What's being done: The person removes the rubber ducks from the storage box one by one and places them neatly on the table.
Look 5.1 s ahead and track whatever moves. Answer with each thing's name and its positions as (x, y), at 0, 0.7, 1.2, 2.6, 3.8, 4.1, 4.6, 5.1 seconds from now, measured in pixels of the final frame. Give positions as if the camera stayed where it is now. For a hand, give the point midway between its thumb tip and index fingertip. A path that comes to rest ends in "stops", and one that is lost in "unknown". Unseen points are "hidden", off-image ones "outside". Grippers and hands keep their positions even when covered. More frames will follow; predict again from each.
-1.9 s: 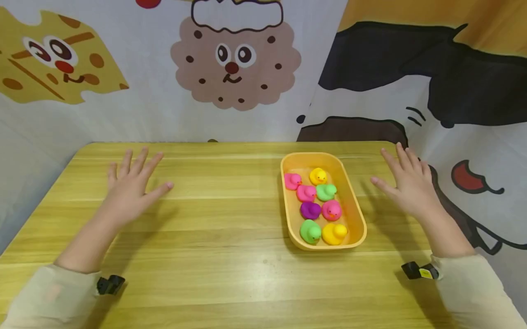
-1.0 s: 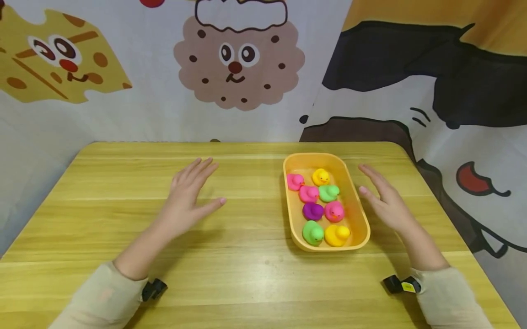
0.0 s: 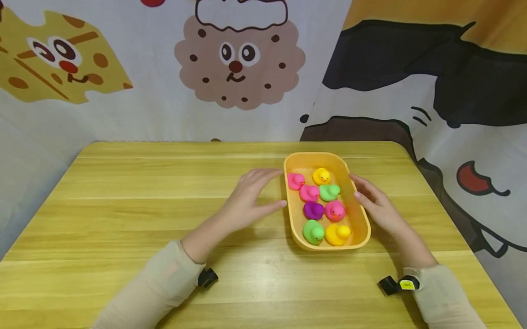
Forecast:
pink rubber duck: (296, 181) (296, 181) (296, 181) (298, 183) (300, 174) (294, 171) (278, 169) (265, 172)
left hand: (286, 187) (304, 177) (306, 174) (305, 181) (308, 172) (302, 169) (286, 169) (270, 172)

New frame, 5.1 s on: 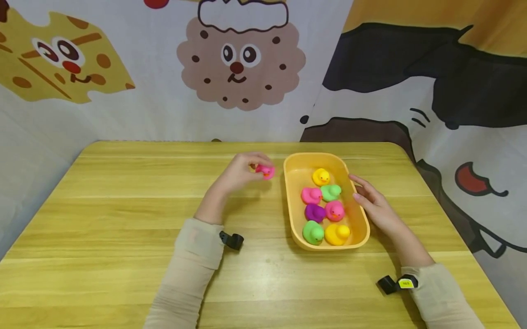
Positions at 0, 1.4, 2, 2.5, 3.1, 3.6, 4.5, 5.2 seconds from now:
left hand: (271, 171) (264, 181) (280, 174) (312, 198) (326, 228) (325, 236) (323, 236) (325, 228)

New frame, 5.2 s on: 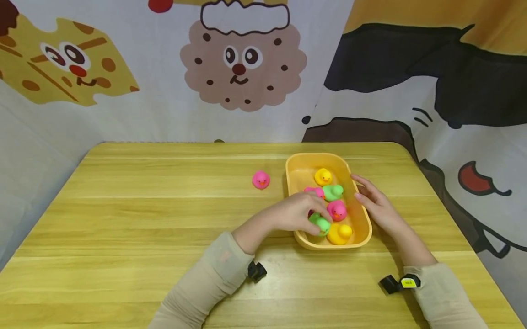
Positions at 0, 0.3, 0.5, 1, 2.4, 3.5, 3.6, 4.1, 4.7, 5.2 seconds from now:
green rubber duck: (319, 225) (318, 217) (314, 209) (298, 189) (248, 166) (242, 178) stops
left hand: (328, 227) (326, 220) (321, 212) (302, 191) (250, 166) (244, 176) (244, 177) (244, 178) (245, 175) (254, 163)

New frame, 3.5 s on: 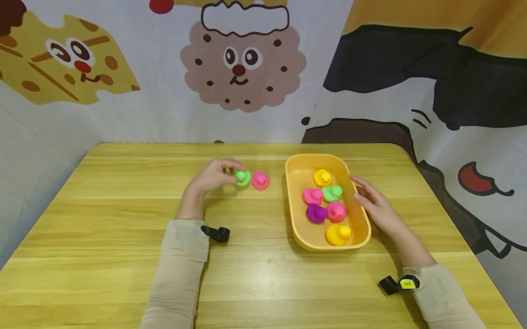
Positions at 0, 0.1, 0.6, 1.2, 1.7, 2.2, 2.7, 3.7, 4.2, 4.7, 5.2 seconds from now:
left hand: (243, 177) (244, 178) (243, 178) (245, 176) (254, 164) (280, 166) (311, 184) (347, 225) (351, 234) stops

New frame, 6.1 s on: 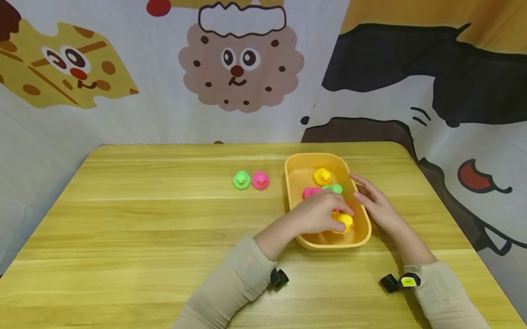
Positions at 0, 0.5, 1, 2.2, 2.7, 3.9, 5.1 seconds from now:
yellow rubber duck: (343, 222) (334, 207) (320, 194) (263, 177) (239, 170) (223, 181) (223, 184)
left hand: (350, 222) (344, 209) (329, 198) (267, 176) (241, 169) (225, 178) (224, 175)

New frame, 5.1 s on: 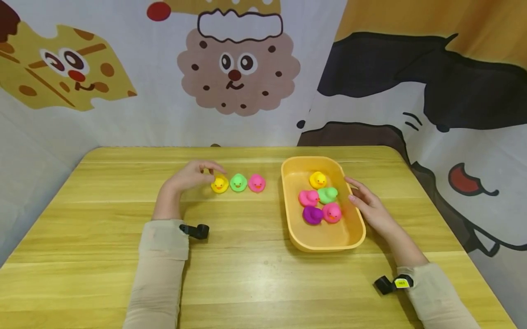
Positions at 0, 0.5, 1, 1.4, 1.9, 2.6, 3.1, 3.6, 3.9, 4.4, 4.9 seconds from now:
purple rubber duck: (312, 216) (312, 216) (312, 216) (312, 216) (312, 216) (312, 216) (312, 216) (315, 214) (315, 214) (314, 209) (310, 205)
left hand: (221, 176) (237, 163) (264, 162) (287, 175) (310, 196) (322, 213) (322, 215) (323, 217) (323, 216) (322, 213) (320, 208)

